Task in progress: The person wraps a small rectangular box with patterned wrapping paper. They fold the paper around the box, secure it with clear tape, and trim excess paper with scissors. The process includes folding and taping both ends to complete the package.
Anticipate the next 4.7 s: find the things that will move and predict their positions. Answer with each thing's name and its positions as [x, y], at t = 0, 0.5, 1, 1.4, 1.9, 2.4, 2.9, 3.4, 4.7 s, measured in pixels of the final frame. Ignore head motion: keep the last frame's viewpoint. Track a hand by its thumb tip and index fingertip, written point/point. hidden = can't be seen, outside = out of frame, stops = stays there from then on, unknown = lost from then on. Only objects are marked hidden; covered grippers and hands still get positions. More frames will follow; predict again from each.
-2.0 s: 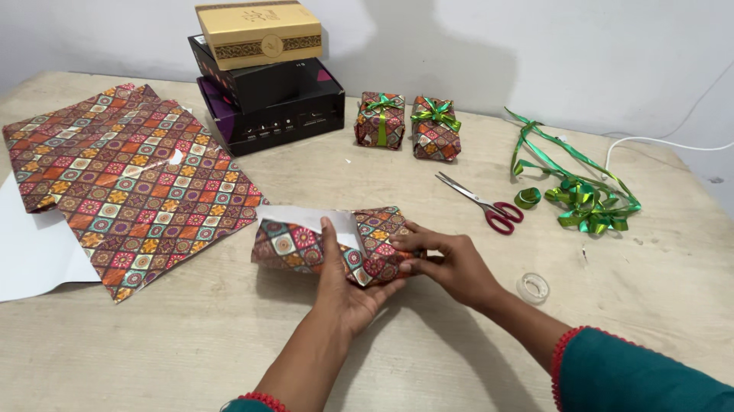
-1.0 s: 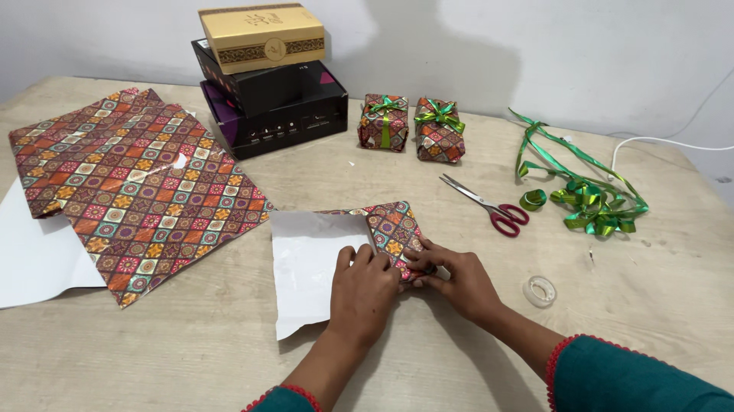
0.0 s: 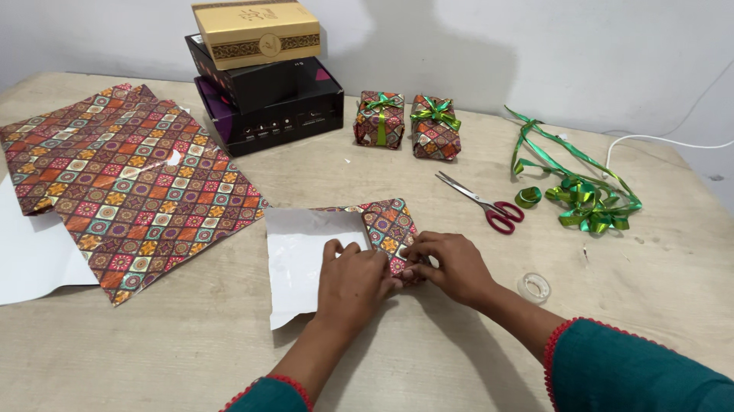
small box partly wrapped in patterned paper: [347, 247] [350, 246] [350, 245] [351, 249] [347, 249] [353, 251] [350, 251] [350, 251] [351, 264]
clear tape roll: [533, 287] [533, 287] [533, 287] [533, 287] [533, 290] [533, 293] [413, 230] [415, 227] [402, 226]
left hand: [396, 286]/[380, 278] [384, 278]/[374, 281] [378, 284]/[373, 276] [403, 276]/[388, 260] [391, 278]/[397, 271] [396, 281]/[397, 269] [392, 278]/[400, 269] [392, 281]/[397, 268] [403, 215]/[393, 215]
right hand: [413, 270]/[408, 257] [405, 275]/[408, 260] [405, 275]/[414, 257] [404, 275]/[411, 237] [412, 249]/[410, 232] [514, 307]/[533, 282] [431, 228]/[418, 211] [433, 226]/[409, 211] [402, 232]/[392, 210]

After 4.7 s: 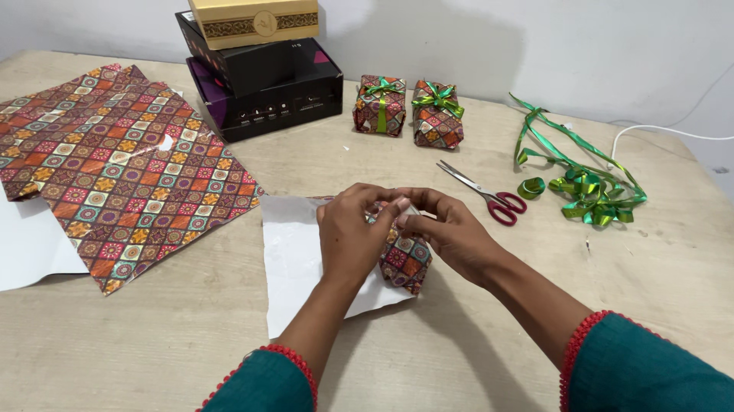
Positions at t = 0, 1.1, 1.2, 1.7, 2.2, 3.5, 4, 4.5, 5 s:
clear tape roll: [406, 214] [409, 212] [412, 213] [424, 236] [443, 261] [446, 276] [446, 279] [450, 269] hidden
left hand: [405, 202]/[395, 202] [390, 205]/[392, 201] [387, 208]/[389, 202] [390, 209]/[385, 212] [389, 221]/[391, 220] [401, 300]/[406, 292] [399, 301]/[404, 292] [410, 285]/[407, 278] [420, 264]/[415, 261]
right hand: [403, 220]/[394, 198] [398, 231]/[400, 200] [401, 234]/[401, 200] [413, 216]/[402, 219] [422, 248]/[409, 249] [434, 283]/[425, 282] [430, 284]/[423, 280] [436, 267]/[431, 275] [454, 258]/[451, 254]

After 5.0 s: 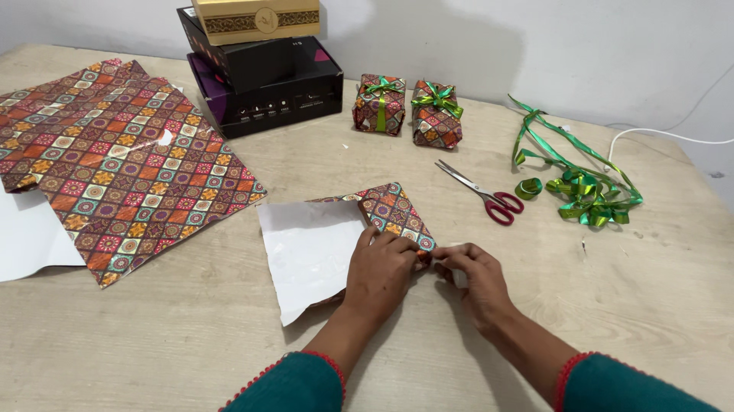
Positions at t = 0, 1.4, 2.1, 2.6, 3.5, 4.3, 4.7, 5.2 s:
clear tape roll: hidden [450, 274] [434, 280] [430, 269] [423, 246] [417, 232] [412, 228] [409, 221]
left hand: [418, 262]/[412, 259] [416, 255]/[409, 252] [411, 258]/[408, 250] [407, 255]/[408, 249] [407, 256]/[404, 248] [406, 257]/[396, 247] [413, 262]/[396, 244] [417, 258]/[396, 232]
right hand: [452, 257]/[449, 253] [452, 254]/[437, 261] [428, 263]/[425, 274] [430, 255]/[424, 269] [431, 221]/[419, 251] [423, 231]/[420, 239] [409, 225]/[411, 235] [405, 228]/[408, 230]

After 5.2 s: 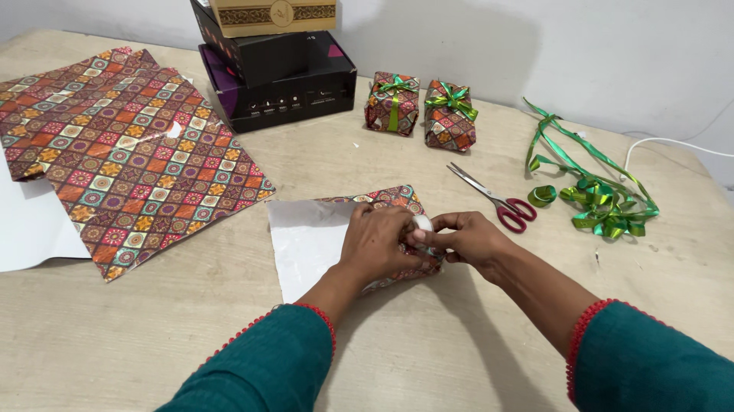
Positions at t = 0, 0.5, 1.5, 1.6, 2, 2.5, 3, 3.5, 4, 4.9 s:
small box partly wrapped in patterned paper: [359, 240] [359, 238] [379, 245] [380, 246] [383, 248] [382, 252] [381, 251] [389, 246] [389, 246] [366, 249]
clear tape roll: [421, 229] [414, 224] [417, 228] [418, 228] [420, 233] [419, 236] [420, 224] [404, 189] [401, 206] [446, 234]
red-handled scissors: [497, 201] [497, 201] [494, 206] [504, 209] [512, 253] [488, 256] [480, 256] [502, 212] [497, 223] [497, 223]
left hand: [427, 267]/[408, 240] [421, 247]/[412, 200] [419, 245]/[412, 216] [418, 243]/[414, 215] [416, 242]/[414, 215] [418, 244]/[411, 218] [417, 221]/[402, 218] [409, 188]/[392, 182] [415, 213]/[377, 188] [465, 258]/[427, 203]
right hand: [417, 236]/[419, 237] [438, 198]/[430, 220] [499, 232]/[492, 234] [501, 237]/[497, 233] [517, 279]/[528, 261] [493, 278]/[507, 253] [485, 280]/[495, 253] [507, 230]/[520, 224] [470, 239]/[485, 224] [437, 225]/[427, 224]

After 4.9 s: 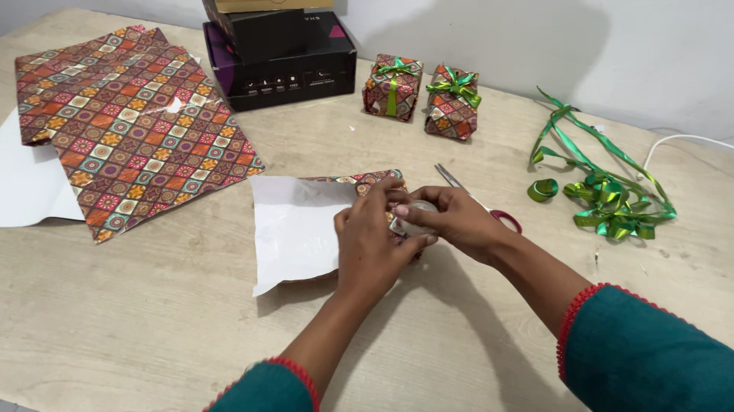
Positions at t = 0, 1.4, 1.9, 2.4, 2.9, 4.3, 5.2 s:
small box partly wrapped in patterned paper: [339, 228] [363, 214] [378, 167] [382, 172] [381, 161] [364, 225] [361, 254]
clear tape roll: [419, 216] [467, 218] stops
left hand: [433, 240]/[397, 182] [328, 238]/[324, 224] [312, 210]/[310, 188] [309, 211]/[315, 200] [315, 198]/[316, 186] [310, 229]/[312, 225] [359, 179]/[339, 171]
right hand: [413, 207]/[406, 207] [406, 223]/[408, 228] [413, 233]/[416, 203] [413, 233]/[419, 197] [413, 226]/[420, 186] [412, 233]/[411, 237] [393, 231]/[399, 224]

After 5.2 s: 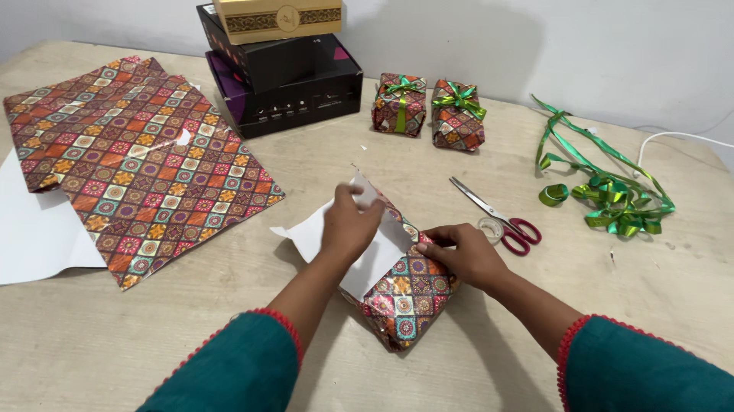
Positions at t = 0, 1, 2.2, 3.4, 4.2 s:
small box partly wrapped in patterned paper: [384, 272] [393, 303] [402, 308] [392, 312] [393, 296]
left hand: [382, 200]/[359, 192] [317, 235]/[303, 236] [410, 253]/[405, 250] [403, 254]/[397, 249] [376, 254]/[380, 248]
right hand: [418, 248]/[420, 239] [418, 251]/[413, 246] [422, 246]/[416, 245] [429, 260]/[422, 234] [417, 282]/[459, 215]

